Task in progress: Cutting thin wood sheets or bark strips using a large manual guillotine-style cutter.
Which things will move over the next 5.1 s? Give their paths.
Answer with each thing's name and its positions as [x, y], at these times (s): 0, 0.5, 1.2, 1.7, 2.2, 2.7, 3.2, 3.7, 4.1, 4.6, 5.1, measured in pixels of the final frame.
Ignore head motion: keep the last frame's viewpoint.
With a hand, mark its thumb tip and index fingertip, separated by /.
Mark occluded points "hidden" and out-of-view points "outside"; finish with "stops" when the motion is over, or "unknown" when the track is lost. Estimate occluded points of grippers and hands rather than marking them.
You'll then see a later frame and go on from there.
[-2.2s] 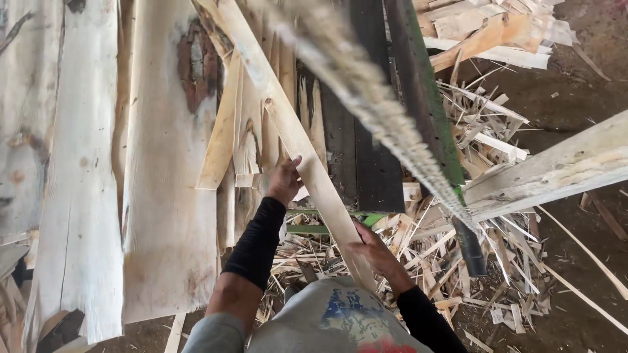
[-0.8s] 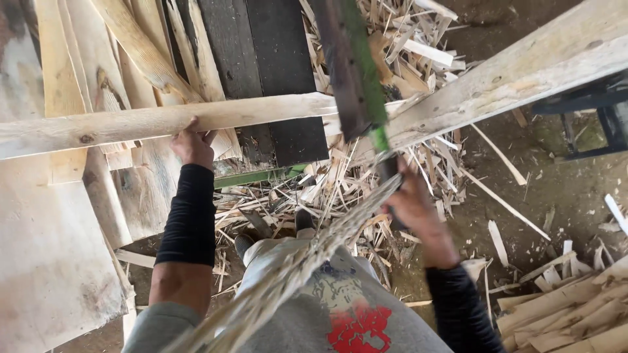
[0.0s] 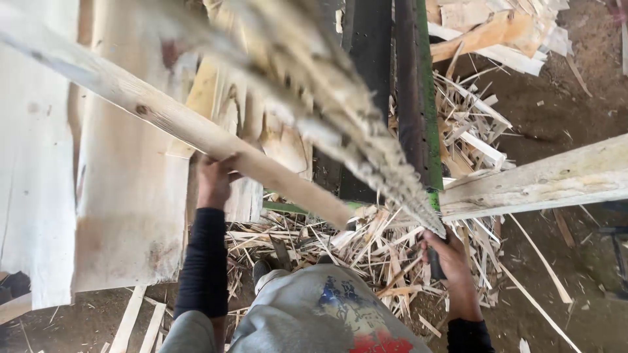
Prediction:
green guillotine blade lever: [418, 113] [423, 105] [423, 105] [423, 105] [423, 105] [431, 126] [441, 125] [410, 131] [423, 113] [424, 110] [422, 115]
pale veneer strip with small knot: [167, 116] [24, 136] [230, 170] stops
smooth pale veneer strip: hidden [255, 46] [265, 28] [293, 93] [271, 89] [245, 123] [260, 122] [248, 114] [266, 109] [295, 135] [233, 118]
left hand: [232, 152]/[229, 143] [154, 199]/[112, 189] [184, 218]/[167, 204] [302, 138]/[308, 142] [321, 142]/[320, 136] [274, 127]/[269, 123] [289, 127]/[287, 127] [290, 124]/[287, 120] [271, 158]/[268, 156] [230, 177]/[248, 169] [189, 140]/[184, 137]
right hand: [424, 235]/[425, 232] [308, 188]/[317, 169] [298, 127]/[301, 127] [348, 264]/[344, 253] [417, 241]/[405, 231] [454, 224]/[433, 207] [435, 228]/[451, 194] [400, 238]/[411, 228] [421, 240]/[426, 233] [424, 238]/[428, 231] [425, 236]/[425, 232]

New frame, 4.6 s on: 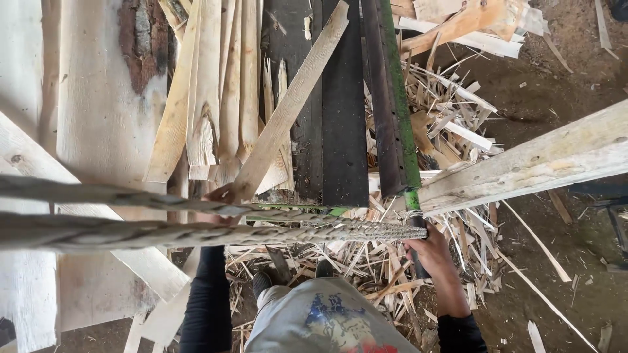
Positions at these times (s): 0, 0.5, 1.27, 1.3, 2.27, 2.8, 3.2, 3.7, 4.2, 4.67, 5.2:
green guillotine blade lever: [390, 108] [388, 113] [391, 114] [392, 112] [397, 136] [397, 134] [388, 132] [389, 134] [393, 129] [397, 109] [397, 109]
smooth pale veneer strip: [265, 147] [197, 136] [193, 143] [197, 140] [229, 48] [214, 141] [215, 140] [226, 136] [190, 143] [99, 163] outside
left hand: [204, 196]/[223, 185] [156, 164]/[152, 162] [219, 132]/[225, 126] [224, 129]/[229, 123] [217, 52]/[217, 54] [175, 135]/[173, 132] [178, 133]/[168, 135] [201, 129]/[194, 133] [188, 134]/[179, 129] [164, 162]/[152, 153] [108, 192]/[66, 179]
right hand: [404, 236]/[409, 228] [405, 234]/[406, 229] [403, 237]/[409, 231] [403, 237]/[409, 231] [404, 238]/[408, 235] [400, 234]/[408, 230] [396, 235]/[405, 227] [398, 243]/[407, 229] [404, 238]/[410, 233] [300, 246]/[303, 228] [201, 171]/[215, 150]

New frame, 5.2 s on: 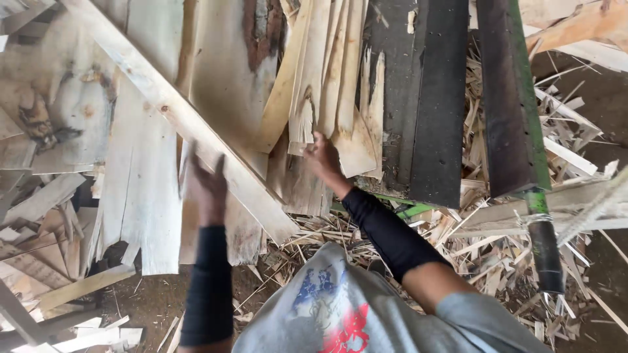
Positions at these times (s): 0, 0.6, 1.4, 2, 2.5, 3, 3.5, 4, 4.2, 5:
green guillotine blade lever: [511, 108] [511, 108] [511, 108] [511, 108] [512, 126] [484, 135] [492, 127] [498, 125] [496, 124] [505, 117]
smooth pale veneer strip: [177, 113] [357, 140] stops
veneer strip with reddish knot: hidden [337, 56] [380, 86] [338, 90] [313, 123] [317, 127] [340, 90] [351, 133] [349, 136] [380, 133]
left hand: [226, 157]/[196, 140] [275, 182]/[270, 173] [397, 146]/[396, 143] [385, 131]/[384, 130] [364, 126]/[359, 125] [365, 128]/[359, 131] [376, 128]/[373, 126] [315, 158]/[311, 160] [347, 157]/[354, 162] [372, 145]/[375, 144]
right hand: [297, 152]/[311, 134] [327, 142]/[330, 151] [452, 258]/[448, 257] [475, 236]/[477, 227] [503, 244]/[516, 210] [480, 250]/[482, 236] [480, 250]/[490, 242] [487, 252]/[496, 245] [489, 254]/[500, 246] [496, 255]/[504, 249]

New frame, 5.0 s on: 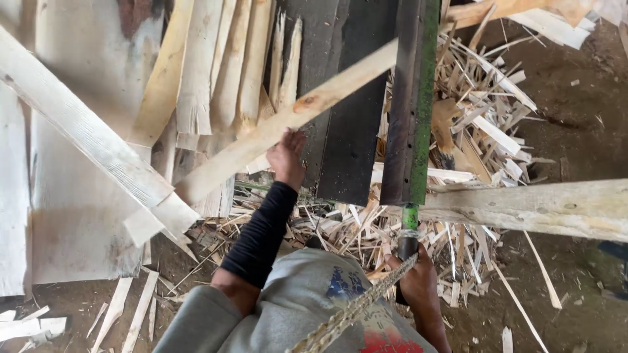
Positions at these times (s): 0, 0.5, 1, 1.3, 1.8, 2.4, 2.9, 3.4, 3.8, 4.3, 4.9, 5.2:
green guillotine blade lever: [412, 113] [412, 106] [412, 106] [413, 113] [413, 121] [406, 133] [398, 132] [413, 136] [388, 93] stops
veneer strip with reddish knot: [289, 118] [149, 139] [180, 87] [262, 46] [158, 117] [216, 100] [222, 98] [189, 107] [144, 142] [117, 151] outside outside
left hand: [280, 132]/[285, 130] [144, 169]/[155, 158] [187, 126]/[193, 115] [261, 59]/[272, 62] [44, 124]/[54, 115] [163, 89]/[141, 81] [166, 86]/[146, 81] [137, 99]/[123, 92] [137, 131]/[125, 125] [110, 134]/[98, 127] [38, 138]/[5, 134] outside
right hand: [388, 258]/[401, 249] [388, 260]/[401, 256] [390, 257]/[402, 250] [391, 258]/[401, 251] [387, 256]/[403, 244] [388, 266]/[400, 255] [373, 253]/[384, 243] [382, 259]/[396, 253] [361, 257]/[373, 239] [266, 246]/[267, 233] [111, 215]/[120, 192] [56, 189]/[69, 165]

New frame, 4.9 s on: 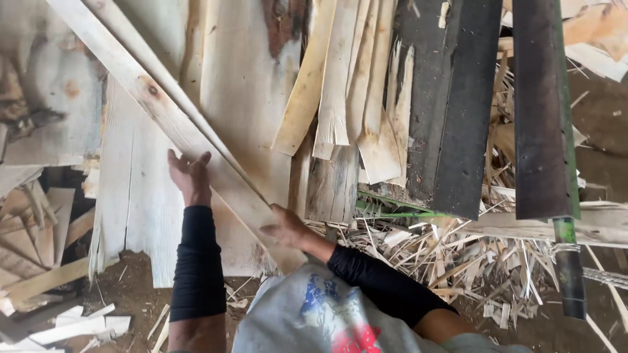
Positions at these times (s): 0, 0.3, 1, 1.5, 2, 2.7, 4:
green guillotine blade lever: [543, 118] [543, 118] [543, 118] [543, 118] [543, 118] [565, 161] [500, 148]
veneer strip with reddish knot: [172, 120] [161, 96] [159, 101] [159, 101] [159, 101] [159, 101] hidden
grainy veneer strip with split end: [339, 69] [339, 69] [346, 64] [379, 117] [415, 131] [354, 100] [337, 123]
left hand: [204, 153]/[170, 148] [173, 134]/[131, 120] [296, 172]/[296, 163] [381, 154]/[384, 147] [414, 151]/[413, 145] [398, 134]/[391, 128] [390, 136]/[381, 134]
right hand: [260, 227]/[262, 206] [228, 200]/[237, 179] [346, 158]/[346, 151] [409, 252]/[404, 242] [435, 252]/[429, 248] [572, 244]/[544, 231] [467, 259]/[479, 249]

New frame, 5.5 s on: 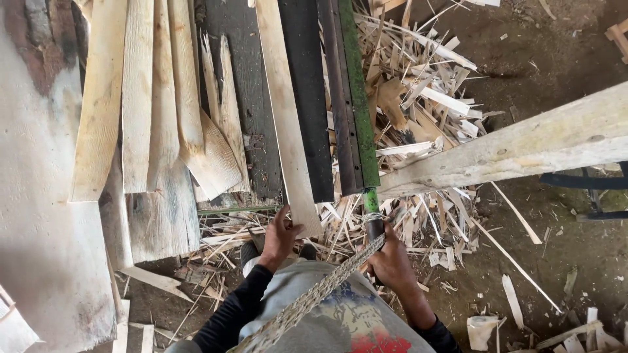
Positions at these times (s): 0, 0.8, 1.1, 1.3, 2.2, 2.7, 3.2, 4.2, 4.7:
green guillotine blade lever: [349, 103] [350, 110] [346, 107] [348, 105] [346, 116] [347, 127] [345, 129] [346, 135] [374, 129]
grainy veneer strip with split end: [283, 103] [294, 108] [299, 111] [309, 115] [313, 108] [316, 124] [317, 126] [299, 140] [287, 150]
left hand: [300, 223]/[289, 204] [307, 196]/[297, 174] [310, 200]/[302, 178] [309, 218]/[298, 194] [319, 180]/[306, 152] [316, 176]/[302, 148] [316, 176]/[303, 146] [300, 197]/[294, 178] [283, 223]/[289, 212]
right hand: [364, 248]/[374, 224] [368, 250]/[374, 220] [364, 250]/[371, 222] [357, 245]/[372, 222] [364, 247]/[368, 221] [361, 237]/[372, 216] [363, 237]/[369, 217] [356, 237]/[366, 220] [307, 236]/[306, 223]

